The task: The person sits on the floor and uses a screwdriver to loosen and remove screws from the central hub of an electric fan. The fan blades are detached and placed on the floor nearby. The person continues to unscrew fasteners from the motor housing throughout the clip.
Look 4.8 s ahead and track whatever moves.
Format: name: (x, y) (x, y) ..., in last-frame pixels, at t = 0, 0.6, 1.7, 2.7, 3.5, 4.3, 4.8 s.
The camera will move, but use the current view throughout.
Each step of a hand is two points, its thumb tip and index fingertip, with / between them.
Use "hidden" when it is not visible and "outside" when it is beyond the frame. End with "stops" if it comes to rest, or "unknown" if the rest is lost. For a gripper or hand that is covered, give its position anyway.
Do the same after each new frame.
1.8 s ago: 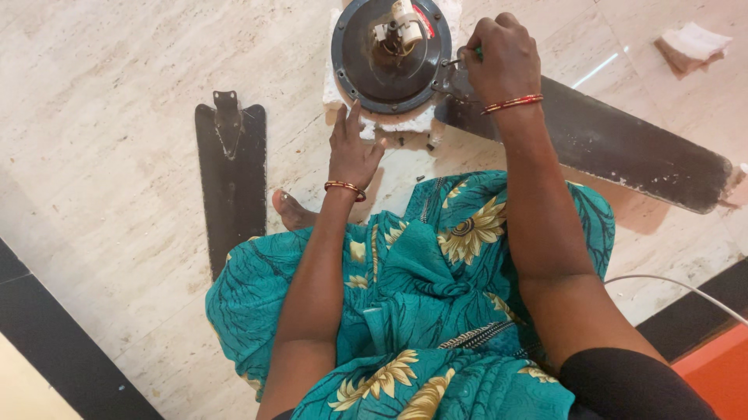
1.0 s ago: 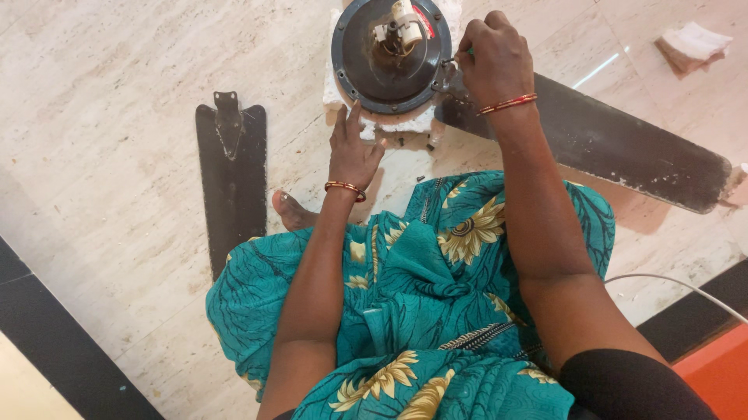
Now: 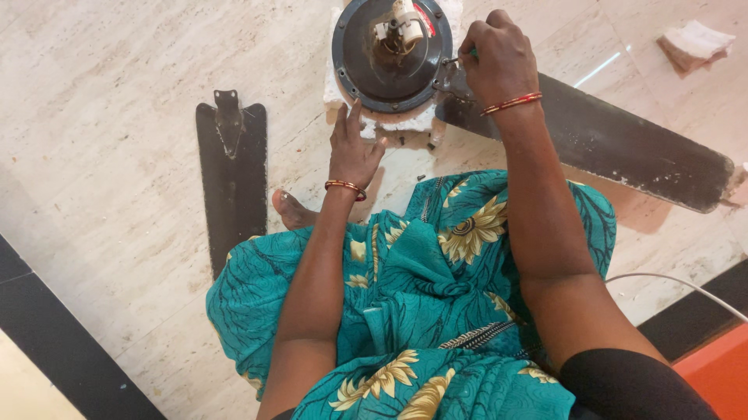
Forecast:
green-handled screwdriver: (466, 55) (467, 53) (473, 46) (458, 42) (468, 45) stops
right hand: (465, 53)/(469, 48) (467, 52)/(470, 49) (464, 47)/(477, 13) (453, 22)/(463, 17) (466, 26)/(482, 23) (472, 19)/(487, 25) (471, 52)/(478, 34)

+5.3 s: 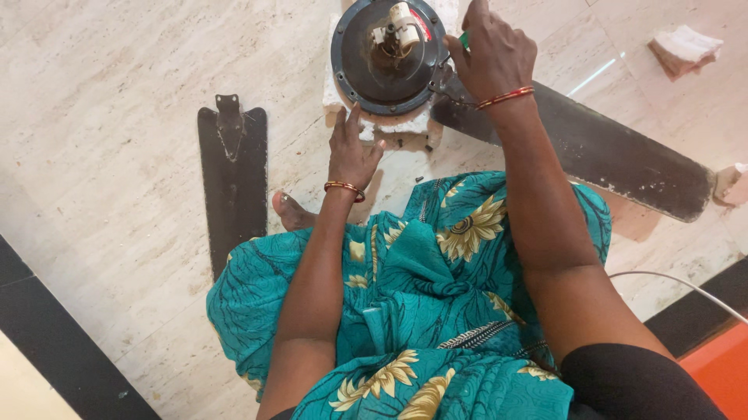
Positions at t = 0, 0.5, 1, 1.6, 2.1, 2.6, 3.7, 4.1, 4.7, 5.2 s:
green-handled screwdriver: (463, 43) (456, 37) (465, 40) (467, 36) (459, 32) (464, 38) (468, 46) (492, 30) (480, 46) (478, 49)
right hand: (449, 42)/(473, 19) (443, 36)/(455, 22) (461, 42)/(462, 19) (458, 25)/(469, 1) (442, 34)/(463, 22) (460, 36)/(464, 16) (454, 21)/(480, 21) (491, 19)/(509, 19) (480, 39)/(486, 28) (478, 42)/(485, 31)

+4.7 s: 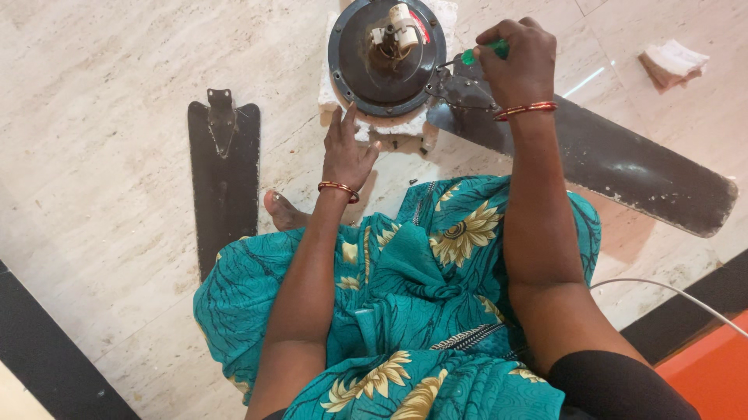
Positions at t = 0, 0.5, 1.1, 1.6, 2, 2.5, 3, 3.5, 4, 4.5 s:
green-handled screwdriver: (476, 55) (473, 58) (471, 60) (470, 58) (460, 65) (460, 79) (450, 79) (483, 84) (476, 62) (475, 60)
right hand: (476, 48)/(482, 38) (474, 51)/(481, 41) (474, 53)/(478, 44) (473, 50)/(478, 47) (460, 63)/(472, 57) (471, 96)/(465, 87) (467, 87)/(473, 89) (482, 92)/(477, 69) (473, 62)/(491, 47) (475, 54)/(489, 40)

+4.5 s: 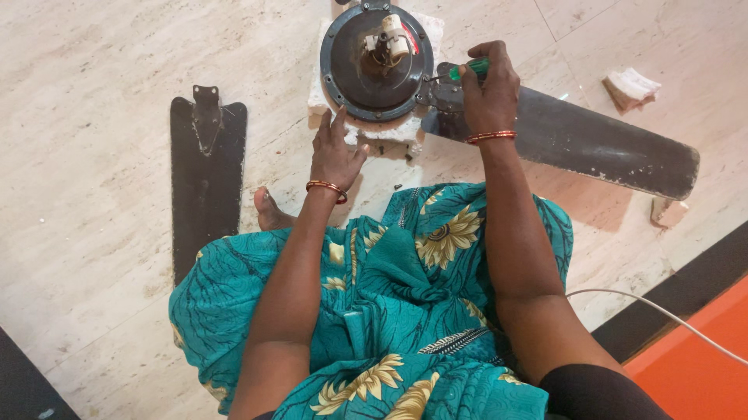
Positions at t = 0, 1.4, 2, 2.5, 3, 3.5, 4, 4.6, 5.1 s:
green-handled screwdriver: (463, 71) (452, 64) (448, 66) (450, 71) (461, 81) (467, 68) (459, 74) stops
right hand: (463, 66)/(476, 54) (455, 40)/(467, 44) (454, 56)/(458, 43) (462, 57)/(469, 36) (472, 53)/(487, 52) (467, 67)/(475, 60) (461, 71)/(467, 66) stops

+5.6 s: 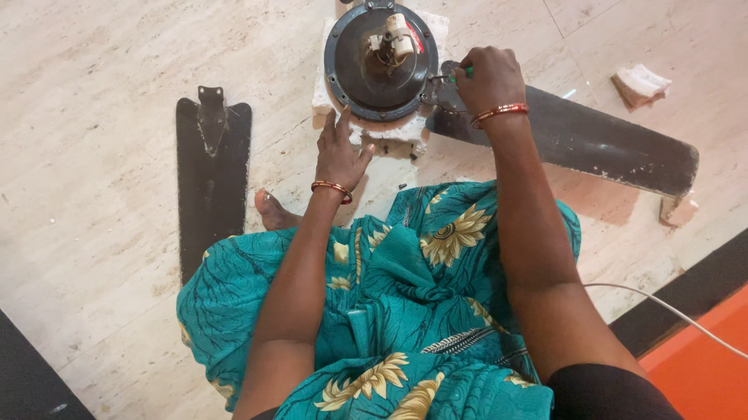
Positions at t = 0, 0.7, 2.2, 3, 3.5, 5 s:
green-handled screwdriver: (458, 73) (465, 79) (449, 84) (454, 84) (449, 86) (479, 69)
right hand: (455, 70)/(464, 69) (466, 74)/(480, 87) (456, 82)/(457, 79) (457, 87)/(457, 82) (453, 89)/(450, 86) (487, 62)/(502, 52)

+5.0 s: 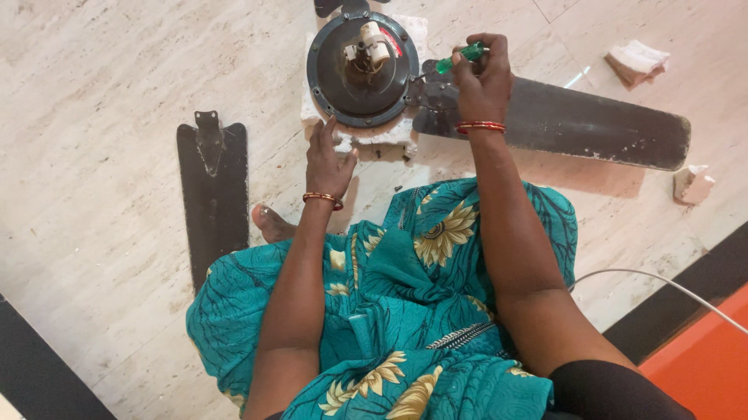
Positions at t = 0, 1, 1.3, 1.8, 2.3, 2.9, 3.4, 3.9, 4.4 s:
green-handled screwdriver: (451, 62) (447, 61) (445, 61) (437, 54) (430, 55) (438, 51) (436, 63) (428, 70) (437, 74)
right hand: (458, 53)/(471, 42) (447, 50)/(466, 42) (442, 51)/(464, 44) (427, 60)/(444, 41) (417, 60)/(435, 41) (419, 51)/(437, 34) (431, 50)/(446, 39) (424, 57)/(428, 57) (443, 40)/(463, 46)

